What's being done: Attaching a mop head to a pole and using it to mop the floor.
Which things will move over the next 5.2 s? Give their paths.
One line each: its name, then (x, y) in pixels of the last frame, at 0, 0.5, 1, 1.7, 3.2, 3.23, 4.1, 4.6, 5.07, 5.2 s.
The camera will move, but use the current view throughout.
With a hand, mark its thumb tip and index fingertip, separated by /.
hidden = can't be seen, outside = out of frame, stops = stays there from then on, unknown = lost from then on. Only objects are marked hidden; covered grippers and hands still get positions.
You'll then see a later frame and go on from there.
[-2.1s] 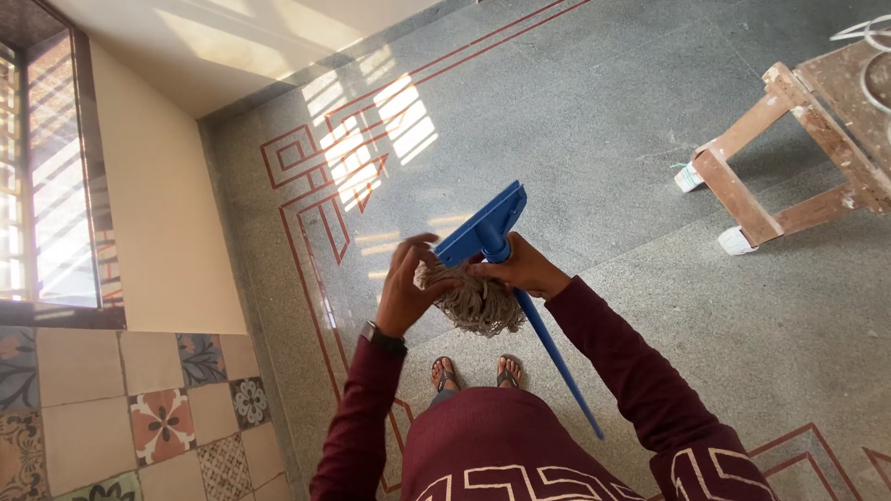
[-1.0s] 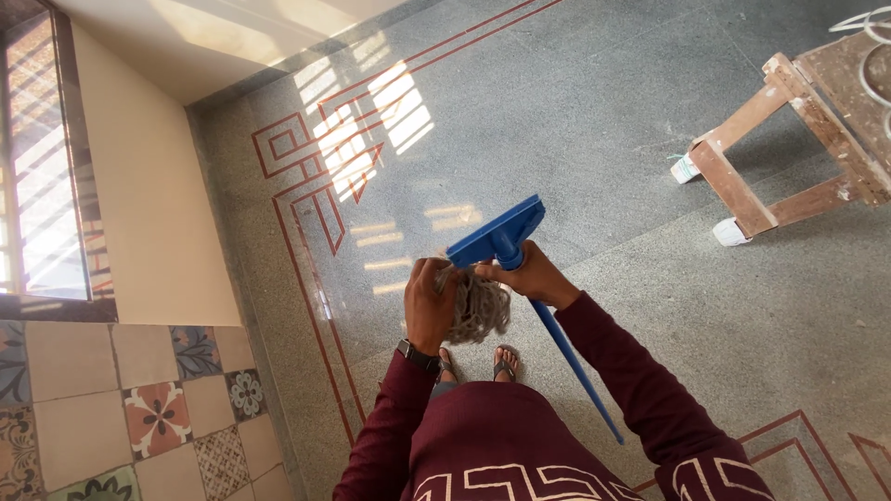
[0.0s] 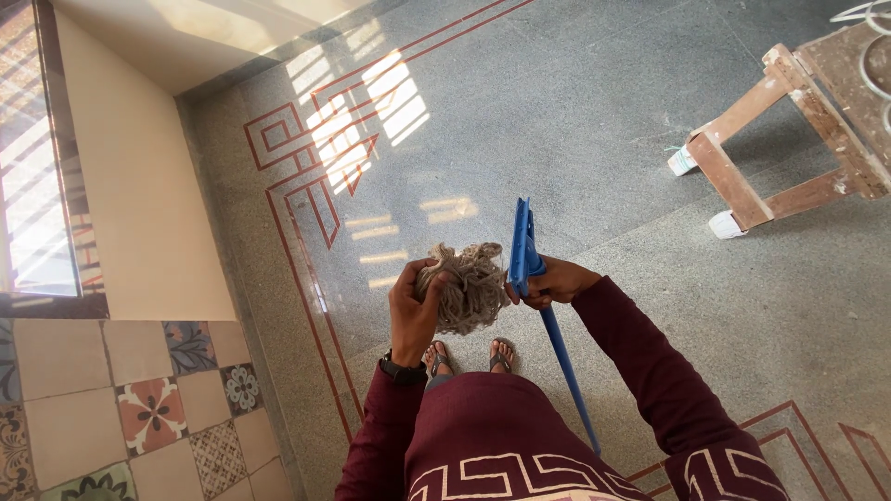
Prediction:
blue mop pole with clamp: (547, 316) (549, 306) (513, 257) (557, 314) (549, 323) (548, 323) (557, 321) (525, 322) (535, 303) (535, 293)
grey string mop head: (466, 285) (472, 311) (472, 305) (482, 308) (486, 313) (485, 311) (445, 294) (451, 309) (456, 287) (463, 287)
left hand: (444, 274)/(441, 266) (460, 279)/(452, 265) (464, 292)/(454, 277) (467, 292)/(459, 285) (468, 287)/(459, 287) (468, 287)/(458, 288) (429, 266)/(421, 251) (409, 258)/(419, 247) (408, 233)/(405, 213) (430, 255)/(406, 207)
right hand: (524, 286)/(519, 298) (499, 253)/(520, 273) (488, 276)/(516, 281) (490, 275)/(515, 285) (490, 272)/(514, 291) (489, 272)/(512, 291) (485, 286)/(487, 271) (458, 281)/(460, 250) (470, 262)/(469, 259) (472, 258)/(467, 252)

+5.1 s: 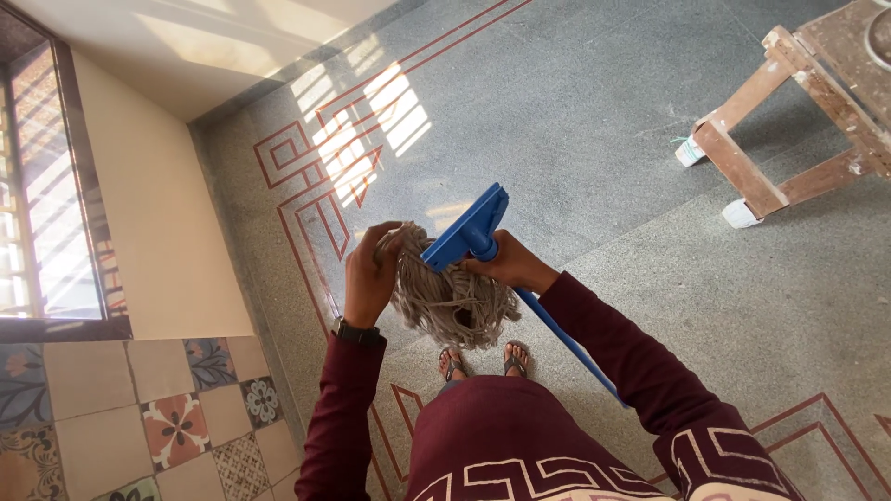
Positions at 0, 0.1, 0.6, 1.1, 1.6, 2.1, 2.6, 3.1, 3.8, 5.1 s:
blue mop pole with clamp: (532, 303) (530, 293) (534, 277) (524, 297) (543, 258) (526, 294) (537, 300) (533, 290) (515, 260) (614, 335)
grey string mop head: (451, 292) (458, 292) (438, 278) (440, 289) (344, 234) (438, 292) (428, 291) (456, 285) (425, 285) (415, 266)
left hand: (399, 241)/(396, 222) (424, 261)/(398, 216) (423, 242)/(400, 219) (387, 251)/(375, 225) (317, 244)/(289, 215) (384, 253)/(381, 221) (398, 245)/(391, 219) (403, 258)/(395, 246) (410, 257)/(388, 245) (390, 250)/(382, 241)
right hand: (465, 267)/(464, 264) (465, 262)/(460, 256) (465, 246)/(479, 237) (456, 276)/(461, 250) (520, 270)/(528, 261) (450, 280)/(450, 249) (475, 283)/(481, 274) (484, 254)/(494, 232) (485, 279)/(515, 276) (474, 286)/(492, 282)

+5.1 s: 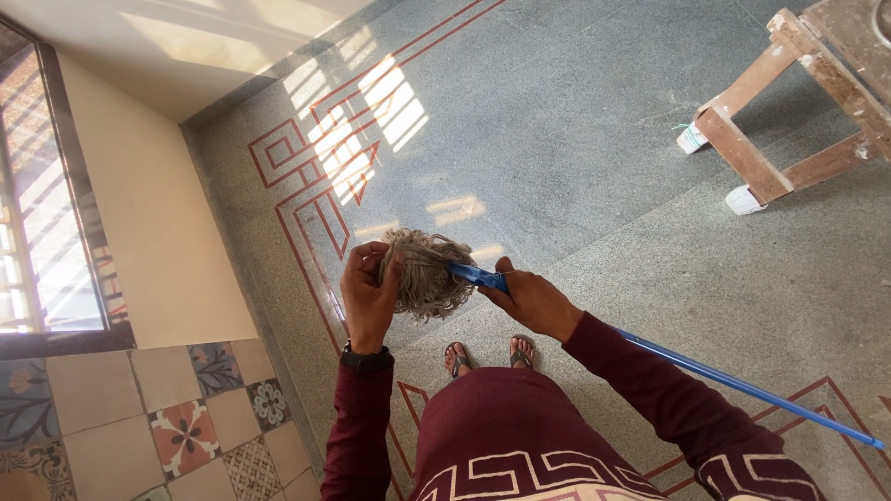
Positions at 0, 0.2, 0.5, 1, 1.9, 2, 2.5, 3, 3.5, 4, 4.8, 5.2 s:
blue mop pole with clamp: (629, 337) (623, 334) (621, 332) (618, 331) (476, 296) (478, 303) (585, 347) (535, 367) (479, 293) (449, 281) (548, 370) (533, 343)
grey string mop head: (425, 273) (435, 273) (425, 267) (436, 267) (428, 276) (427, 285) (452, 345) (458, 326) (461, 304) (456, 257) (451, 198) (451, 175)
left hand: (398, 257)/(390, 249) (411, 260)/(402, 248) (439, 276)/(430, 255) (448, 287)/(444, 267) (447, 294)/(453, 274) (453, 303)/(453, 267) (465, 335)/(474, 285) (450, 298)/(474, 280) (445, 285)/(452, 272) (467, 295)/(426, 254) (435, 263)/(405, 227) (420, 239)/(399, 197)
right hand: (484, 290)/(502, 285) (481, 287)/(497, 280) (473, 288)/(493, 270) (474, 292)/(492, 273) (469, 306)/(480, 293) (468, 314)/(478, 301) (470, 342)/(463, 327) (471, 333)/(462, 301) (470, 318)/(464, 307) (454, 297)/(467, 271) (435, 268)/(436, 236) (427, 239)/(430, 209)

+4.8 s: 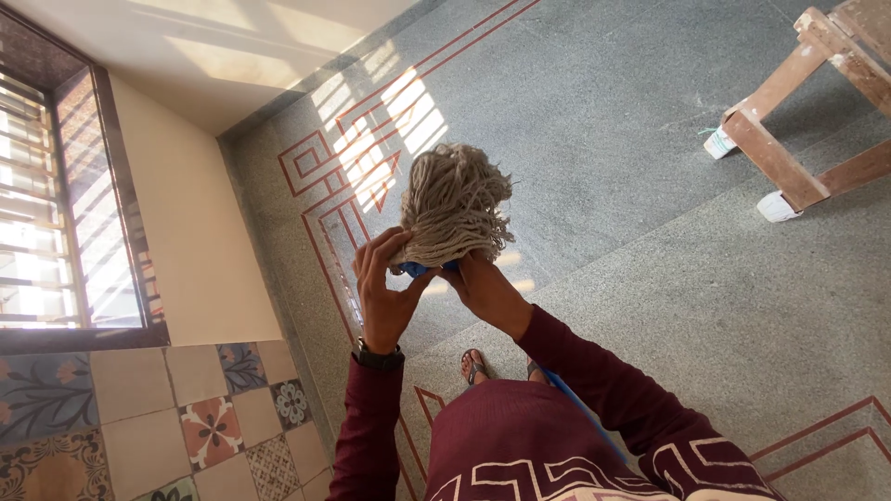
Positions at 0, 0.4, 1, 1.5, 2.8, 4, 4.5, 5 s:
blue mop pole with clamp: (550, 377) (534, 350) (541, 347) (482, 239) (471, 234) (537, 317) (495, 247) (488, 252)
grey string mop head: (454, 206) (453, 184) (466, 167) (469, 158) (470, 172) (475, 186) (473, 186) (462, 185)
left hand: (437, 269)/(407, 233) (422, 246)/(399, 205) (404, 224)/(403, 193) (449, 222)/(432, 180) (444, 231)/(459, 188) (435, 233)/(450, 205) (445, 236)/(460, 205) (444, 232)/(460, 201)
right hand: (440, 274)/(441, 243) (431, 245)/(435, 217) (438, 232)/(446, 209) (453, 231)/(459, 199) (488, 222)/(488, 218) (490, 255)/(490, 246) (473, 247)/(476, 227) (465, 255)/(474, 227)

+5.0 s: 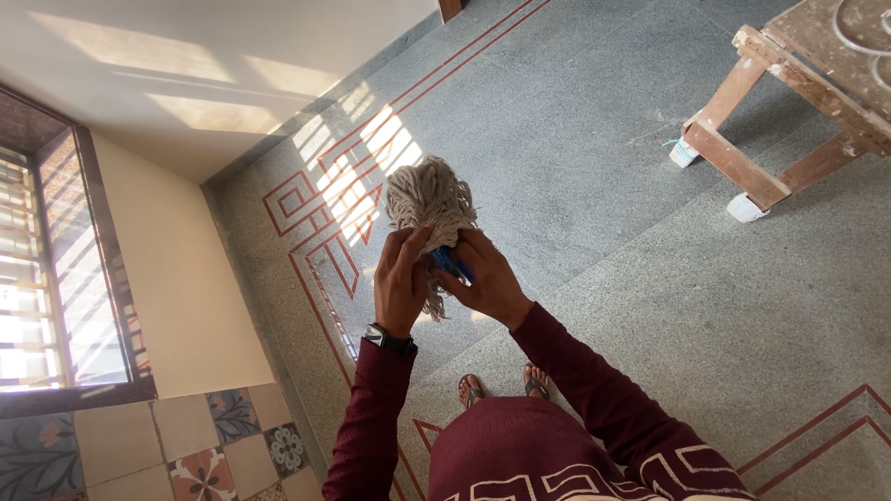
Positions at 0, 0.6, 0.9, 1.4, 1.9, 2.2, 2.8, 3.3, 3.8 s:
blue mop pole with clamp: (461, 270) (507, 321) (506, 322) (507, 325) (507, 321) (510, 324) (457, 266) (495, 304) (500, 310)
left hand: (417, 255)/(428, 224) (424, 263)/(431, 230) (427, 275)/(431, 232) (429, 266)/(430, 230) (431, 257)/(435, 225) (426, 262)/(432, 227) (422, 248)/(426, 226) (436, 260)/(428, 246) (436, 272)/(433, 265)
right hand: (440, 276)/(446, 248) (447, 276)/(456, 265) (440, 278)/(450, 258) (437, 291)/(445, 247) (449, 280)/(451, 251) (451, 292)/(450, 243) (459, 281)/(451, 238) (480, 261)/(473, 236) (471, 255)/(465, 258)

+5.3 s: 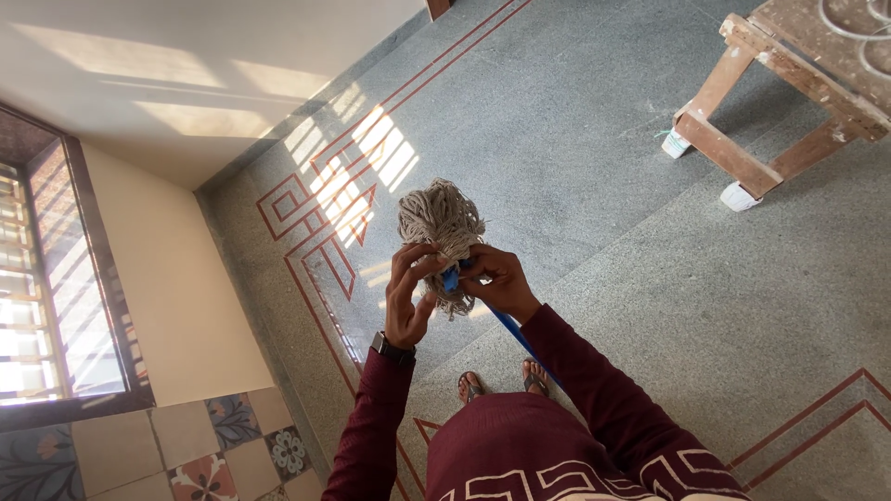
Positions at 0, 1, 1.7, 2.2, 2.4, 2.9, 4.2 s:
blue mop pole with clamp: (503, 319) (508, 324) (520, 341) (514, 333) (514, 332) (524, 340) (558, 347)
grey string mop head: (440, 228) (450, 238) (456, 240) (464, 250) (465, 250) (460, 249) (404, 277)
left hand: (437, 290)/(442, 259) (470, 308)/(452, 257) (454, 297)/(444, 268) (459, 309)/(456, 284) (459, 308)/(459, 283) (458, 306)/(458, 288) (399, 305)/(359, 270)
right hand: (461, 287)/(463, 280) (468, 288)/(466, 285) (465, 299)/(463, 278) (462, 311)/(445, 253) (465, 310)/(440, 255) (464, 308)/(449, 259) (539, 354)/(559, 350)

